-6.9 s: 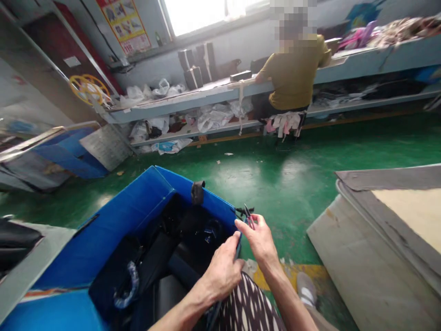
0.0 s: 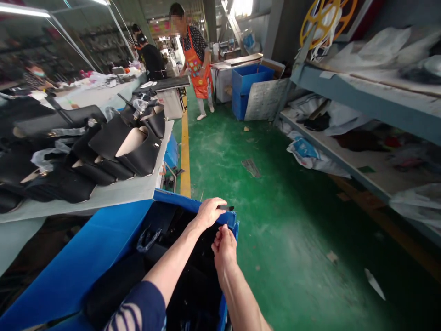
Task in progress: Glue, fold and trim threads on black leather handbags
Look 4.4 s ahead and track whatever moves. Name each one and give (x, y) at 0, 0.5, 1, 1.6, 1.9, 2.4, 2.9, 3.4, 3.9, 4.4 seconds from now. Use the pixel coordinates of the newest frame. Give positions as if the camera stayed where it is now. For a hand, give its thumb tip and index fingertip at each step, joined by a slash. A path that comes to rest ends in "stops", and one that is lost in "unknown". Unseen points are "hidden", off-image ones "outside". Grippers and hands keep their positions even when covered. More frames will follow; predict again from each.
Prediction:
black fabric strip: (225, 208) (227, 208) (226, 208) (227, 211) (226, 212) (224, 222) (218, 205) (234, 235) stops
left hand: (222, 210)/(228, 205) (225, 209)/(230, 210) (225, 209)/(230, 210) (224, 210)/(230, 212) (222, 211)/(229, 214) (220, 218)/(227, 220) (221, 206)/(223, 202) (242, 238)/(237, 231) (237, 237)/(232, 229) (241, 236)/(234, 229)

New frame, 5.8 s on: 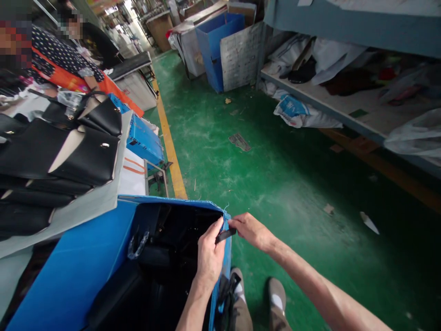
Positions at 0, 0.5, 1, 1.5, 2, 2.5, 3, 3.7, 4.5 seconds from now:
small pink-handled thread snips: hidden (253, 235) (258, 229) (287, 215) (253, 215) (249, 223) (241, 220) (231, 214) (232, 215)
black fabric strip: (225, 234) (213, 233) (237, 249) (241, 230) (250, 251) (234, 229) (229, 221) (239, 216) (224, 223)
left hand: (224, 233)/(225, 218) (216, 233)/(214, 224) (233, 251)/(236, 243) (215, 240)/(218, 241) (237, 235)/(236, 223) (231, 226)/(230, 226) (219, 225)/(220, 225) (218, 232)/(220, 219) (217, 227)/(219, 217)
right hand: (228, 221)/(234, 233) (250, 247)/(251, 250) (249, 234)/(249, 241) (275, 217)/(277, 221) (249, 226)/(248, 229) (239, 227)/(238, 229) (232, 227)/(233, 234) (222, 218)/(225, 227) (225, 221)/(227, 228)

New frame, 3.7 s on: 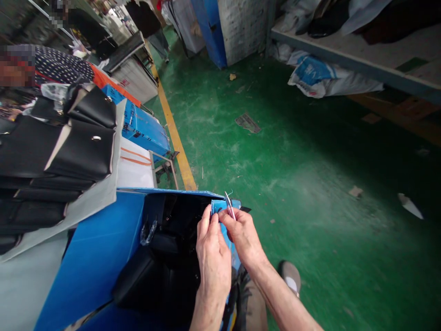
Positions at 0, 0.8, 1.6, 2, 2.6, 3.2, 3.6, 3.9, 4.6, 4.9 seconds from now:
black fabric strip: (241, 210) (224, 217) (217, 210) (228, 215) (225, 210) (221, 201) (217, 201) (214, 203) (213, 206) (217, 208)
left hand: (217, 228)/(219, 212) (215, 223)/(218, 211) (214, 210)/(216, 210) (217, 211)/(218, 211) (217, 212)/(216, 211) (211, 214)/(213, 210) (203, 211)/(207, 204) (205, 210)/(215, 209) (205, 211)/(210, 221) (209, 212)/(211, 221)
right hand: (220, 213)/(224, 223) (224, 215)/(227, 223) (225, 212)/(224, 210) (234, 220)/(236, 234) (231, 215)/(236, 230) (223, 208)/(232, 219) (220, 209)/(230, 221) (218, 209)/(232, 217) (220, 210)/(231, 222) (226, 209)/(239, 222)

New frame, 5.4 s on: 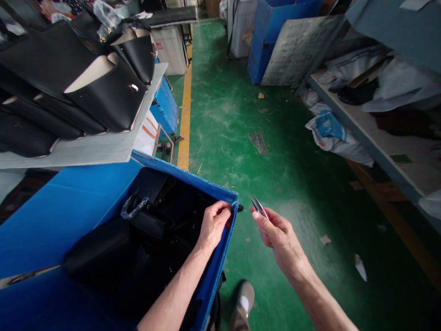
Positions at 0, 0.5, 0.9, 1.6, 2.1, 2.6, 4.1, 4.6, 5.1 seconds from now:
small pink-handled thread snips: (259, 208) (249, 207) (255, 208) (206, 227) hidden hidden hidden hidden hidden
black fabric strip: (238, 209) (226, 209) (226, 204) (220, 201) (228, 206) (229, 206) (236, 207) (235, 209) (240, 210)
left hand: (234, 210)/(237, 214) (223, 204)/(221, 208) (224, 200)/(223, 202) unknown
right hand: (257, 214)/(252, 216) (246, 211)/(241, 209) (246, 215)/(245, 217) (208, 205)/(205, 214) (219, 205)/(217, 211) (221, 201)/(217, 211) (224, 199)/(222, 208) (223, 200)/(219, 205) (228, 203)/(222, 208)

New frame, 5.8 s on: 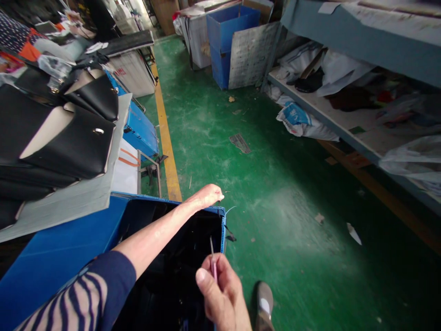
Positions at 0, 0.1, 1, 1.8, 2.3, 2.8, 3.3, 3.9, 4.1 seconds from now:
small pink-handled thread snips: (214, 260) (244, 254) hidden hidden (250, 252) (273, 222) (259, 193) (254, 215) (267, 209)
black fabric strip: (226, 226) (219, 201) (223, 198) (233, 201) (238, 232) (250, 219) (241, 204) (235, 217) (242, 210)
left hand: (222, 198)/(219, 202) (222, 192)/(220, 197) (234, 177)/(232, 182) (228, 207)/(222, 208) (237, 208)/(231, 211) (242, 206)/(237, 209) (234, 214)/(236, 216) (229, 190)/(229, 193) (235, 199)/(235, 201)
right hand: (207, 261)/(209, 270) (229, 247)/(231, 251) (225, 227)/(228, 242) (231, 228)/(231, 240) (239, 244)/(237, 254) (263, 221)/(258, 228) (250, 199)/(254, 208) (246, 216)/(244, 228) (253, 210)/(249, 220)

